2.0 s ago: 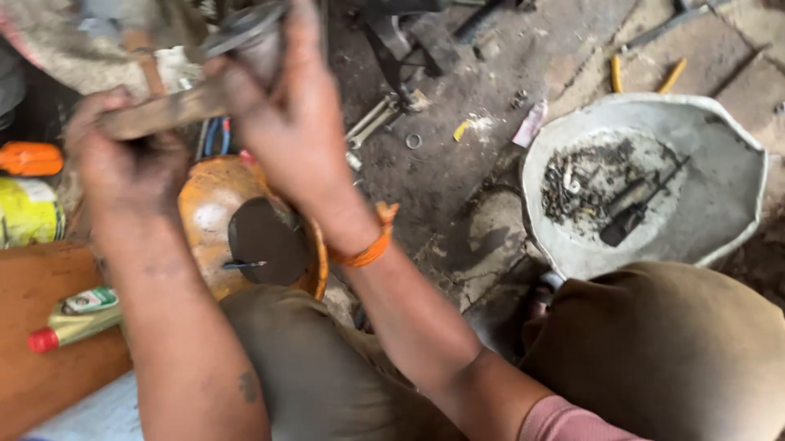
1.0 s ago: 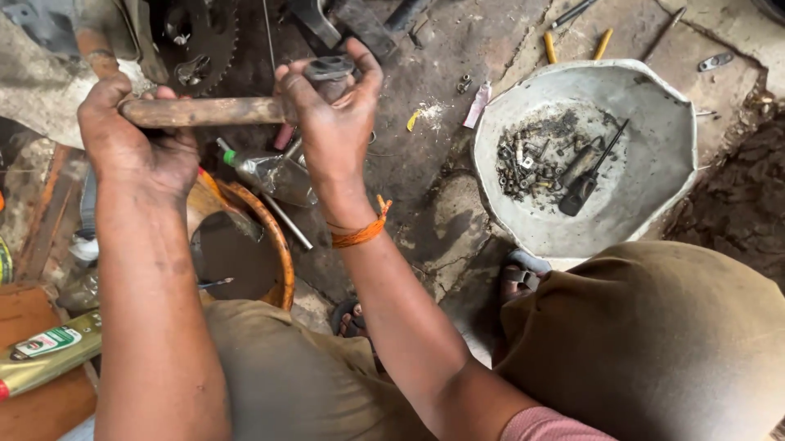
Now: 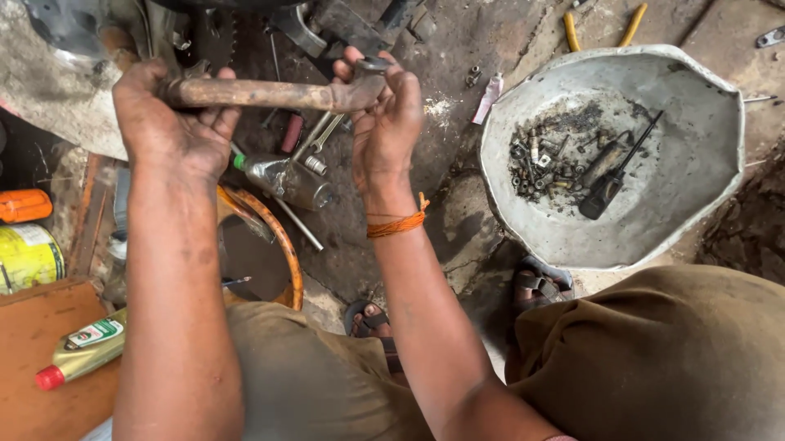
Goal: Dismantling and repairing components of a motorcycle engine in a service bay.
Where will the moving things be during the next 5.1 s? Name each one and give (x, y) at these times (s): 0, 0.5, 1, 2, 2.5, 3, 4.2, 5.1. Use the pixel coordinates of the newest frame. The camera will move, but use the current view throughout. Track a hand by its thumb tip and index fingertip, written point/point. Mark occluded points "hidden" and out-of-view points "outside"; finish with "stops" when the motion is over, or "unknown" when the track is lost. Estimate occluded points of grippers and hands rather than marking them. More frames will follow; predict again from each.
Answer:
rusty exhaust pipe with black muffler: (227, 93) (226, 99) (269, 110) (299, 86) (322, 130) hidden (213, 116) (213, 116)
orange plastic basin: (245, 255) (245, 255) (245, 255) (245, 255) (245, 255) (268, 246) outside outside
paintbrush with red-orange handle: (237, 206) (237, 206) (237, 206) (237, 206) (237, 206) (265, 203) (232, 415) outside
left hand: (153, 64)/(179, 67) (168, 70)/(183, 76) (220, 89)/(230, 91) (196, 87)/(258, 87) (261, 155)/(265, 160) (355, 352)/(351, 330) outside outside
right hand: (402, 66)/(377, 47) (429, 58)/(415, 55) (402, 82)/(382, 87) (427, 92)/(381, 88) (283, 240)/(306, 243) (328, 254)/(336, 248) outside outside

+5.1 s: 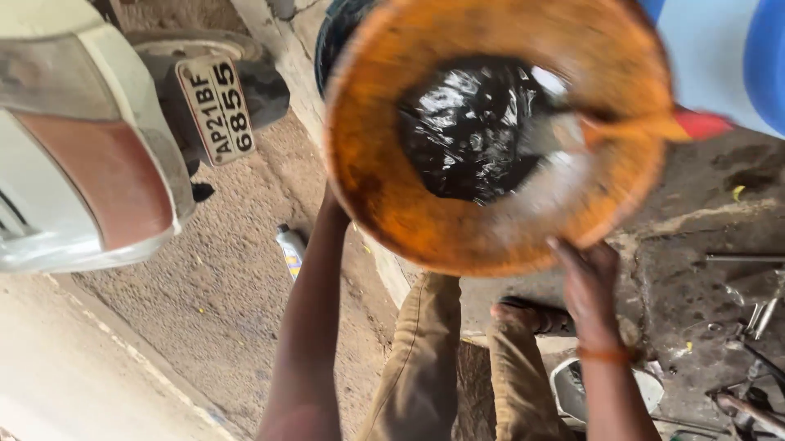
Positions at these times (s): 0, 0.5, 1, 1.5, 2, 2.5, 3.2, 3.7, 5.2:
orange plastic basin: (497, 129) (383, 58) (377, 97) (377, 97) (377, 97) hidden hidden hidden hidden
paintbrush with red-orange handle: (626, 129) (510, 36) hidden hidden hidden hidden hidden hidden hidden
teal bucket with dark rim: (343, 37) (381, 51) (414, 64) (414, 64) (414, 64) hidden hidden hidden hidden
small metal gasket ring: (710, 316) (710, 316) (710, 316) (710, 316) (710, 316) hidden hidden (680, 372) (698, 393)
left hand: (349, 168)/(359, 162) (399, 302)/(411, 292) outside outside outside outside (705, 423)/(704, 425) (729, 440)/(718, 431) outside
right hand: (554, 241)/(561, 229) (447, 179)/(448, 175) (521, 204)/(511, 191) (636, 286)/(617, 270) (691, 304)/(684, 296) (696, 297)/(687, 300) (688, 404)/(685, 398) (705, 432)/(708, 427) outside

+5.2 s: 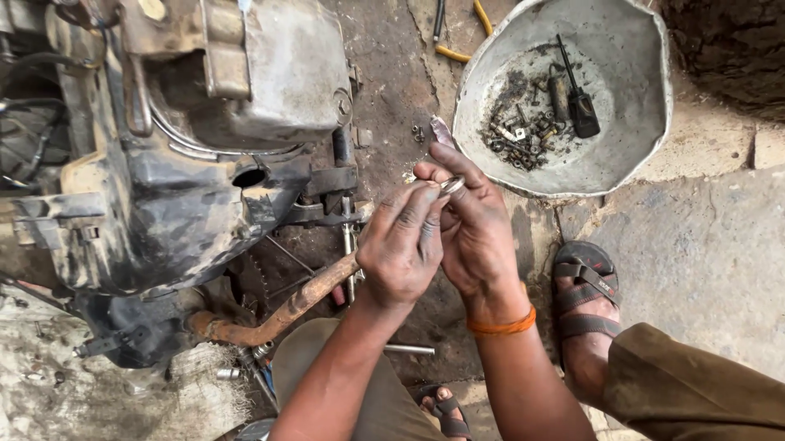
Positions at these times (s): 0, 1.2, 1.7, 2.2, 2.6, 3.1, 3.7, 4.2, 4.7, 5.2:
rusty exhaust pipe with black muffler: (282, 316) (282, 316) (282, 316) (282, 316) (282, 316) (282, 316) (335, 275) (317, 295) (315, 316) (270, 333)
small metal gasket ring: (450, 186) (355, 214) hidden hidden hidden hidden hidden hidden hidden hidden
left hand: (441, 199)/(428, 181) (369, 205)/(364, 215) (372, 204)/(367, 214) (376, 212)/(368, 217) (396, 234)/(384, 232) (317, 240)/(322, 225) (343, 233)/(333, 211) (338, 252)/(303, 227) outside (40, 370)/(69, 374)
right hand: (452, 174)/(441, 150) (406, 190)/(395, 182) (401, 207)/(400, 203) (399, 214)/(400, 205) (403, 191)/(393, 196) (445, 161)/(429, 172) (431, 171)/(395, 183) (416, 181)/(395, 188) (409, 180)/(384, 183) (396, 171)/(383, 179)

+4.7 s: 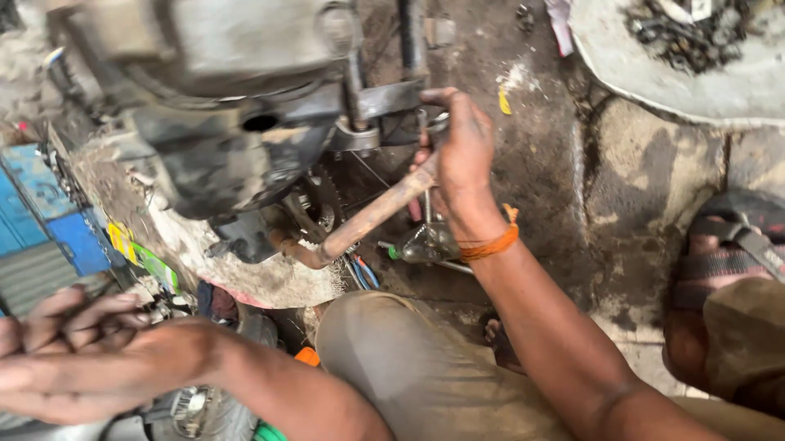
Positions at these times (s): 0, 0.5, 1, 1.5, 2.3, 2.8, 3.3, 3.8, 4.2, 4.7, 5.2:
rusty exhaust pipe with black muffler: (347, 235) (311, 240) (343, 233) (330, 241) (303, 316) (319, 324) outside outside (144, 435) outside outside
left hand: (21, 368)/(6, 323) (171, 238)/(198, 239) (194, 223)/(216, 208) (206, 213)/(232, 206) (207, 271)/(248, 244) (212, 275)/(245, 249) (167, 269)/(171, 278) (183, 330)/(164, 288) (225, 310)/(201, 286) (125, 352)/(95, 324) (51, 276)/(24, 263)
right hand: (455, 91)/(425, 95) (444, 78)/(428, 88) (446, 82)/(420, 95) (446, 80)/(436, 90) (299, 187)/(291, 191) (259, 243)/(251, 227) (204, 251)/(198, 244) (206, 276)/(184, 259) (246, 249)/(229, 224) (218, 257)/(226, 264) (176, 313)/(226, 269)

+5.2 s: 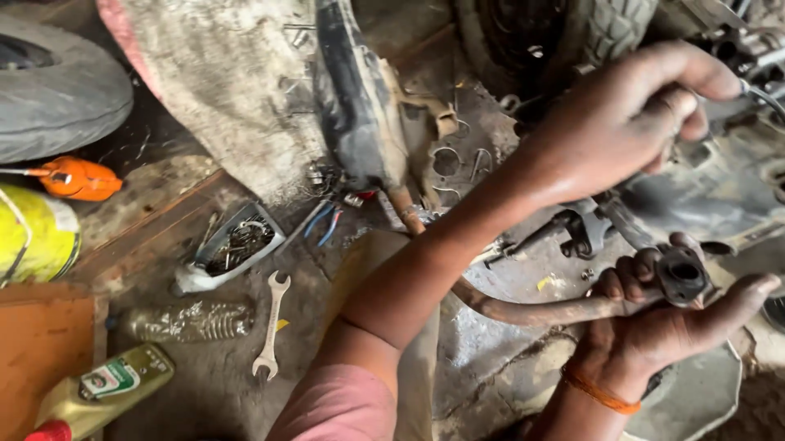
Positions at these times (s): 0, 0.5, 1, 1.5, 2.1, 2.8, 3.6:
rusty exhaust pipe with black muffler: (472, 298) (483, 301) (473, 300) (520, 294) (457, 182) (457, 286) (418, 261)
left hand: (686, 100)/(719, 87) (670, 127)/(663, 122) (712, 110)/(712, 89) (642, 239)/(655, 237) (739, 176)/(710, 224) outside/(775, 319) (667, 175)/(660, 201)
right hand: (760, 300)/(666, 260) (712, 283)/(672, 268) (723, 276)/(666, 242) (722, 279)/(680, 233) (533, 261)/(519, 255) (518, 272)/(493, 281) (437, 300)/(425, 303)

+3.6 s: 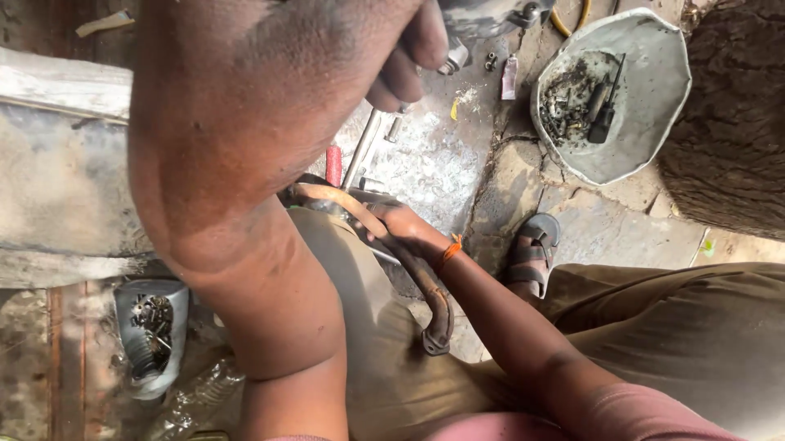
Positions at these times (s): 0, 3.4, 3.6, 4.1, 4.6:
rusty exhaust pipe with black muffler: (321, 194) (404, 211) stops
right hand: (370, 212)/(362, 222) (572, 222)/(565, 191) (590, 249)/(554, 213) (552, 198)/(520, 177) (619, 136)/(664, 74)

